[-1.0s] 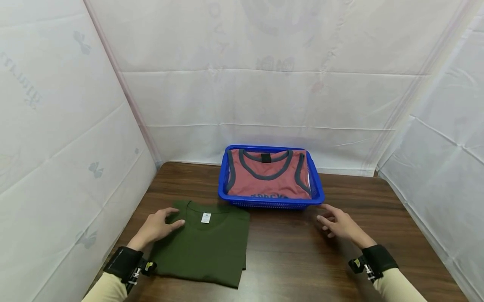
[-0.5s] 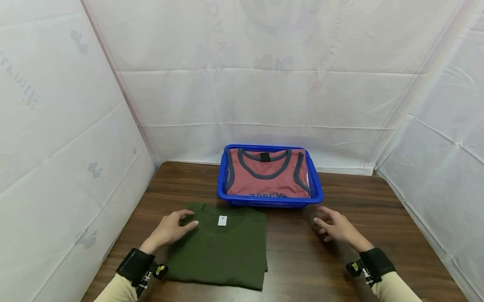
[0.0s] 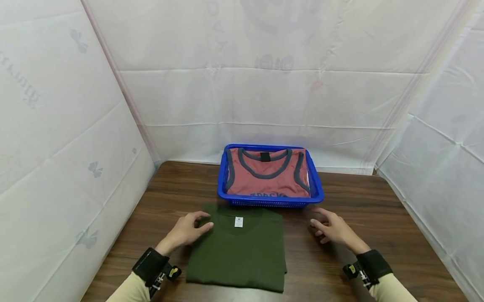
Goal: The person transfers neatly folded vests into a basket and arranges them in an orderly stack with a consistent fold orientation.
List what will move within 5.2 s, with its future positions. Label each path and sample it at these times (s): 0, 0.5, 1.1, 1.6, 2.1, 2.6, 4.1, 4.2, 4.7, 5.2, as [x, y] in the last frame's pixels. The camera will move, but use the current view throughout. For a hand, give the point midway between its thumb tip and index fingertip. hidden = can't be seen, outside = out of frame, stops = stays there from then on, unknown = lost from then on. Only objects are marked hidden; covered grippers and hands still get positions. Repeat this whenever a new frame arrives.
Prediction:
folded dark green shirt: [237, 248] [253, 250] [270, 252] stops
left hand: [205, 221] [218, 223] [231, 224] [231, 224] [225, 219] [228, 223] [230, 226] [230, 227] [229, 229] [225, 227]

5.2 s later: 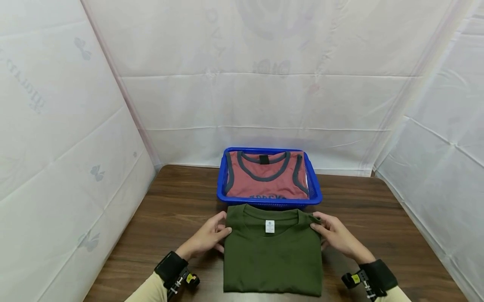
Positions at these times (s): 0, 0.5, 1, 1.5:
folded dark green shirt: [272, 251] [271, 240] [272, 224] [273, 205]
left hand: [225, 228] [225, 219] [222, 205] [222, 185]
right hand: [304, 223] [306, 213] [308, 200] [310, 181]

